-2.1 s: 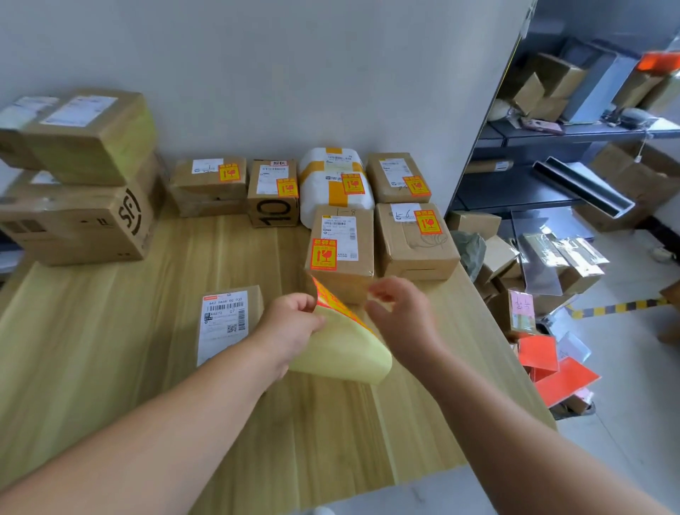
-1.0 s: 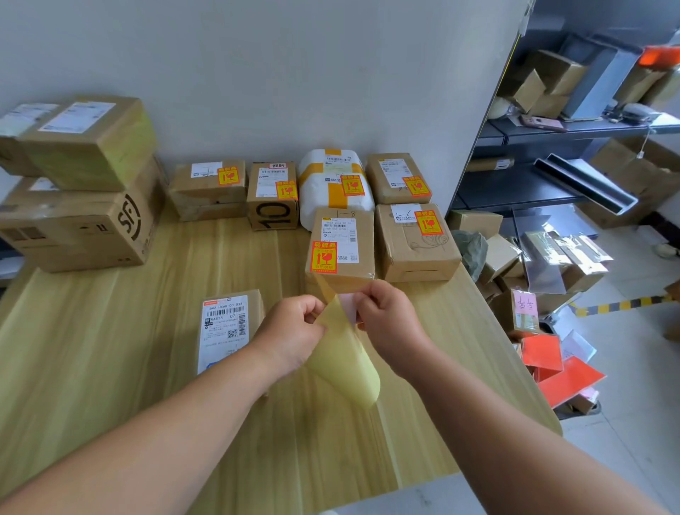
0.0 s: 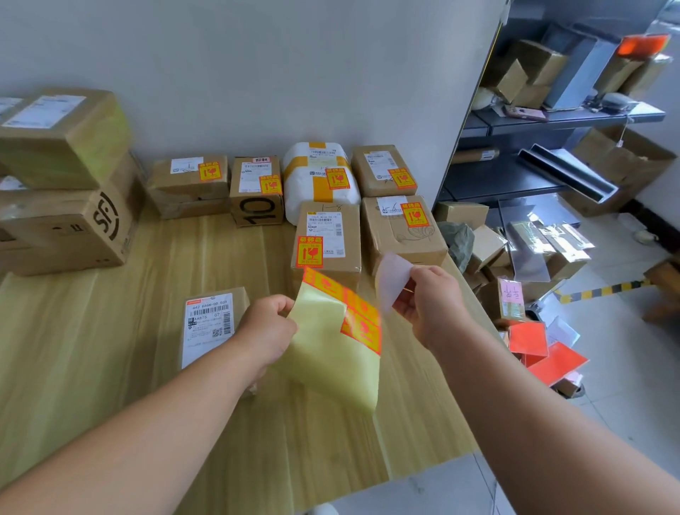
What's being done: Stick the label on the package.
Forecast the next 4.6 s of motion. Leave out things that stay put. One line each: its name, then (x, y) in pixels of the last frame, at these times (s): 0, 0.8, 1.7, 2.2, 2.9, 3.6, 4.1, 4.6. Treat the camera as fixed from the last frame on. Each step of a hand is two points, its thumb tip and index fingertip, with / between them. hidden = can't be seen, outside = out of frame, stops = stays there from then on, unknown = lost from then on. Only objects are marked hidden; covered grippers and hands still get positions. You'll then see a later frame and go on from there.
yellow sticker backing sheet: (335, 342) (294, 357) stops
red and yellow fragile sticker: (392, 279) (318, 296) (191, 315) (207, 307) (178, 368) (183, 369) stops
left hand: (292, 330)/(306, 320) (331, 314)/(318, 303) (186, 311)/(182, 314) (150, 323)/(151, 317) (162, 355)/(164, 354) (178, 361)/(184, 351) (183, 367)/(183, 351) (180, 382)/(184, 367)
right hand: (413, 278)/(403, 272) (335, 293)/(326, 297) (218, 309)/(219, 316) (234, 308)/(232, 311) (206, 358)/(214, 359) (205, 363)/(213, 359) (204, 356)/(217, 347) (205, 376)/(210, 353)

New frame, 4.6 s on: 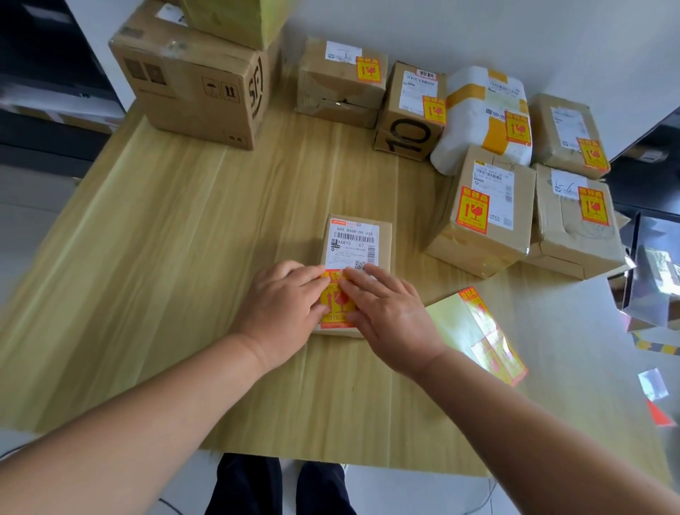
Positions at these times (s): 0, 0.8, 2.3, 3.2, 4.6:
narrow cardboard box with blue-bordered tag: (355, 270) (355, 270) (355, 270) (392, 206) (424, 174)
left hand: (325, 308)/(319, 289) (322, 329)/(315, 288) (316, 321)/(319, 286) (371, 223)/(371, 204) (391, 170)/(379, 128)
right hand: (347, 310)/(346, 284) (348, 321)/(353, 282) (361, 338)/(362, 292) (415, 229)/(423, 195) (431, 181)/(440, 145)

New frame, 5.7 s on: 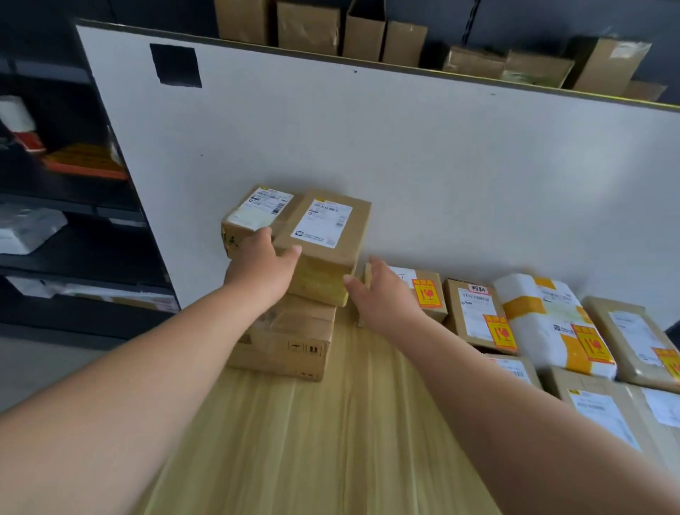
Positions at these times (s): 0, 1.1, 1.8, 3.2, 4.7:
medium cardboard box with yellowish tape: (322, 242) (382, 282) outside outside outside
left hand: (297, 243)/(278, 231) (348, 286)/(329, 278) outside outside outside
right hand: (349, 273)/(368, 261) (416, 327)/(426, 297) outside outside outside

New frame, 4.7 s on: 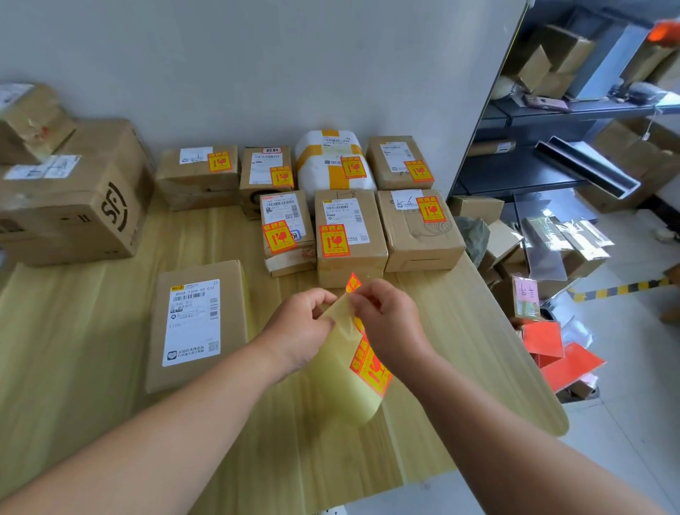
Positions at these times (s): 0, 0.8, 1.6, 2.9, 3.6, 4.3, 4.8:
yellow sticker backing sheet: (348, 361) (352, 344) (303, 348) stops
red and yellow fragile sticker: (353, 292) (380, 295) (370, 281) (162, 294) (157, 352) stops
left hand: (338, 316)/(347, 310) (311, 320)/(317, 331) (364, 293)/(356, 288) (152, 299)/(142, 302) (156, 353)/(147, 356) (159, 351)/(139, 357) (157, 351)/(158, 324)
right hand: (353, 296)/(351, 305) (404, 288)/(397, 293) (382, 287)/(376, 284) (195, 297)/(194, 303) (192, 351)/(189, 354) (188, 344)/(197, 343) (170, 345)/(174, 319)

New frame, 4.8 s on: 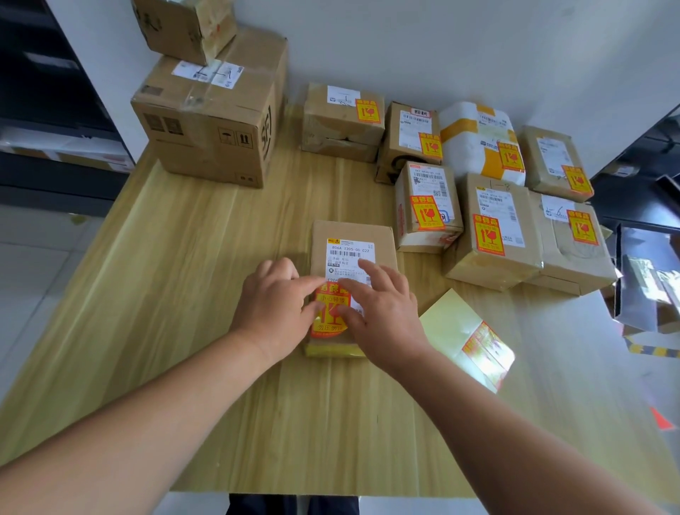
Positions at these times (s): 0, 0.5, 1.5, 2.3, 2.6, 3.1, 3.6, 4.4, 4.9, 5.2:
red and yellow fragile sticker: (331, 310) (353, 201) stops
medium cardboard box with yellowish tape: (353, 278) (353, 278) (353, 278) (353, 278) (353, 278) (352, 274) (363, 201) (368, 195) stops
left hand: (321, 303)/(324, 276) (317, 337)/(312, 301) (318, 320)/(315, 291) (294, 376)/(302, 335) (316, 369)/(310, 322) (334, 321)/(305, 267) (341, 230)/(326, 185) (326, 182)/(309, 134) (195, 40)/outside outside
right hand: (338, 301)/(338, 275) (338, 330)/(347, 310) (339, 324)/(348, 297) (354, 386)/(350, 338) (367, 381)/(365, 337) (388, 322)/(383, 275) (385, 239)/(387, 202) (354, 180)/(370, 152) (246, 68)/(265, 34) (194, 16)/outside

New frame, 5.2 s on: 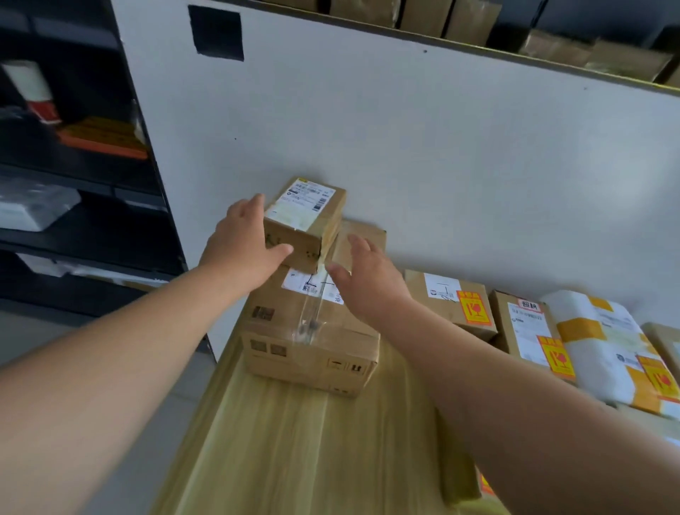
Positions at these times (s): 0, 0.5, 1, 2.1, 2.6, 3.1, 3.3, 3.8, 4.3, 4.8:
small cardboard box with large white label: (304, 221) (307, 219) (388, 294) outside outside stops
left hand: (291, 243)/(261, 190) (289, 239)/(280, 218) (371, 344)/(340, 304) outside outside outside outside outside outside outside
right hand: (330, 260)/(351, 230) (314, 244)/(326, 230) (422, 352)/(439, 306) outside outside outside outside outside outside outside

